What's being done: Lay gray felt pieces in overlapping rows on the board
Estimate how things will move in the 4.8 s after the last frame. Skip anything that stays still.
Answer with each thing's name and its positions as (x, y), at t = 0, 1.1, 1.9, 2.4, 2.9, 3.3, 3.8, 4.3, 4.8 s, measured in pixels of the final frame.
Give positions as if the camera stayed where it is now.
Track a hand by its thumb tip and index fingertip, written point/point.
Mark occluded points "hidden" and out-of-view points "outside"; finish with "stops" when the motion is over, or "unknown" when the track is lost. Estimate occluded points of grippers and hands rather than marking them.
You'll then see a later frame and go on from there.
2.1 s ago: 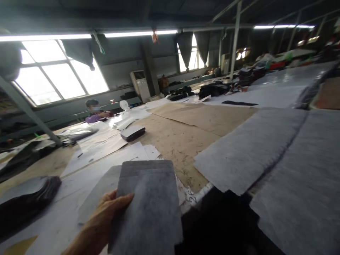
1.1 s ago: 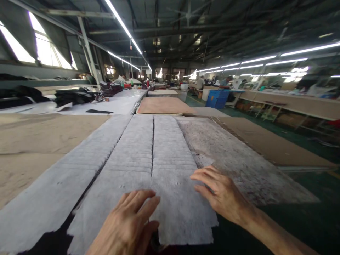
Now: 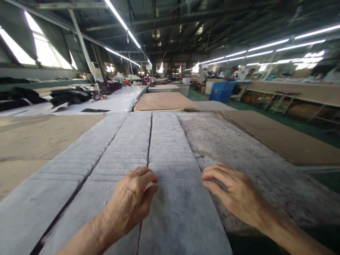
gray felt stack: (181, 223) (180, 212) (182, 214) (181, 214) (180, 214) (181, 216) stops
left hand: (152, 185)/(158, 186) (157, 171)/(158, 169) (155, 169)/(154, 172) (154, 170)/(154, 173) (155, 170)/(154, 172) (154, 167)/(155, 166) (149, 175)/(154, 171) (149, 177)/(151, 175) (149, 176)/(150, 178)
right hand: (208, 180)/(206, 185) (193, 171)/(199, 177) (194, 171)/(199, 178) (194, 174)/(201, 177) (196, 175)/(201, 177) (197, 173)/(198, 171) (193, 182)/(194, 175) (193, 180)/(200, 182) (193, 178)/(201, 182)

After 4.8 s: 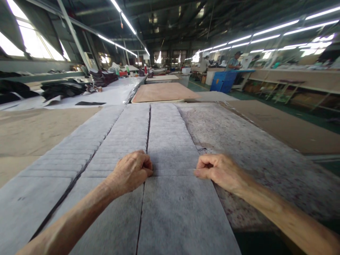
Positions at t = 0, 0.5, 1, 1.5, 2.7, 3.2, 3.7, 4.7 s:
gray felt stack: (183, 214) (181, 214) (183, 215) (183, 217) (170, 230) hidden hidden hidden
left hand: (148, 170)/(149, 173) (140, 169)/(145, 167) (148, 178)/(148, 180) (148, 177)/(148, 182) (120, 209)/(119, 165) unknown
right hand: (196, 171)/(205, 176) (200, 179)/(200, 175) (199, 180)/(207, 186) (199, 181)/(207, 186) (191, 211)/(182, 175) unknown

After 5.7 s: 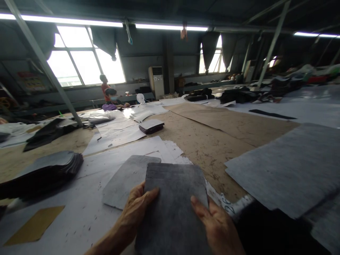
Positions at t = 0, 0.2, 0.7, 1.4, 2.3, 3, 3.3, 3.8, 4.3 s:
gray felt stack: (173, 210) (174, 208) (177, 212) (174, 219) (174, 221) (173, 215) stops
left hand: (161, 189)/(165, 185) (161, 190)/(163, 182) (162, 192)/(163, 180) (155, 190)/(155, 175) (162, 184)/(158, 180) (154, 181)/(147, 183) (153, 181)/(146, 183) (154, 182)/(149, 185) (154, 182)/(153, 172)
right hand: (194, 194)/(189, 193) (199, 195)/(193, 190) (204, 186)/(203, 173) (194, 189)/(189, 179) (194, 190)/(193, 187) (195, 184)/(199, 192) (197, 186)/(199, 193) (196, 186)/(199, 193) (194, 184)/(186, 169)

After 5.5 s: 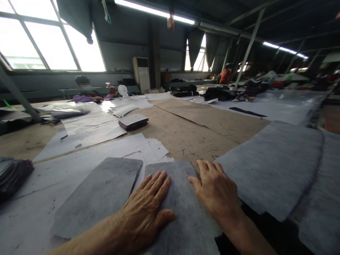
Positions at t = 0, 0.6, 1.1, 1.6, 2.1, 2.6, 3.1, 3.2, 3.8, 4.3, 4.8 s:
gray felt stack: (176, 204) (172, 202) (186, 187) stops
gray felt stack with maroon underside: (100, 195) (100, 195) (105, 195) (97, 198) (81, 203) (64, 218) outside outside (47, 233) (72, 235) (64, 239)
left hand: (171, 215)/(172, 179) (172, 217)/(172, 180) (98, 176)/(96, 168) unknown
right hand: (193, 176)/(196, 165) (176, 209)/(182, 180) (176, 210)/(182, 184) (153, 175)/(154, 163) (114, 174)/(115, 170) (100, 187)/(104, 177) (67, 218)/(71, 204) (77, 212)/(76, 204) (107, 207)/(100, 185) (97, 211)/(100, 200) (88, 221)/(95, 209)

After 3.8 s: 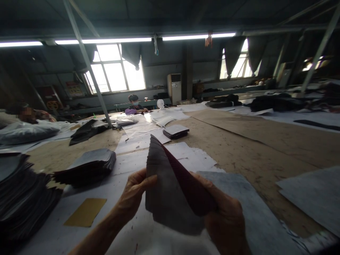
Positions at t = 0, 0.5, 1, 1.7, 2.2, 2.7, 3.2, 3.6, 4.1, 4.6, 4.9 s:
gray felt stack with maroon underside: (173, 193) (180, 201) (174, 202) (156, 216) (157, 214) (156, 223) (157, 226) (155, 225) (158, 225) stops
left hand: (157, 178)/(162, 171) (160, 183)/(162, 180) (159, 182)/(160, 180) (136, 201)/(127, 188) (149, 214)/(147, 190) (136, 213)/(135, 204) (136, 216)/(133, 210) (134, 208)/(123, 216) (133, 211)/(127, 217) (134, 213)/(133, 206) (135, 208)/(128, 212)
right hand: (197, 190)/(189, 175) (191, 191)/(184, 187) (186, 196)/(182, 192) (177, 203)/(183, 182) (167, 218)/(170, 197) (179, 203)/(172, 195) (177, 198)/(178, 206) (177, 196)/(178, 206) (178, 198)/(178, 203) (179, 199)/(178, 197) (179, 195)/(184, 202)

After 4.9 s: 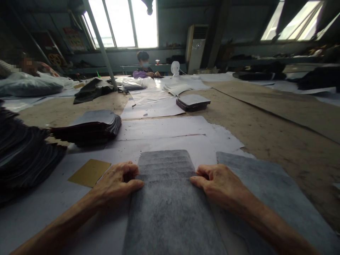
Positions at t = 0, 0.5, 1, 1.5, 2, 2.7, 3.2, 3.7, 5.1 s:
gray felt stack with maroon underside: (169, 202) (168, 200) (166, 196) (167, 195) (168, 196) (164, 198) (164, 198) (164, 198) (166, 191)
left hand: (141, 180)/(133, 183) (141, 180)/(131, 185) (138, 183)/(141, 171) (140, 178)/(127, 182) (140, 180)/(129, 182) (129, 155)/(133, 148) (150, 189)/(162, 177) (147, 185)/(160, 174) (140, 168)/(136, 174)
right hand: (195, 176)/(202, 185) (196, 181)/(198, 185) (196, 178)/(188, 167) (194, 173)/(199, 181) (195, 174)/(197, 179) (153, 235)/(157, 181) (153, 247)/(150, 201) (171, 228)/(163, 208) (191, 167)/(194, 173)

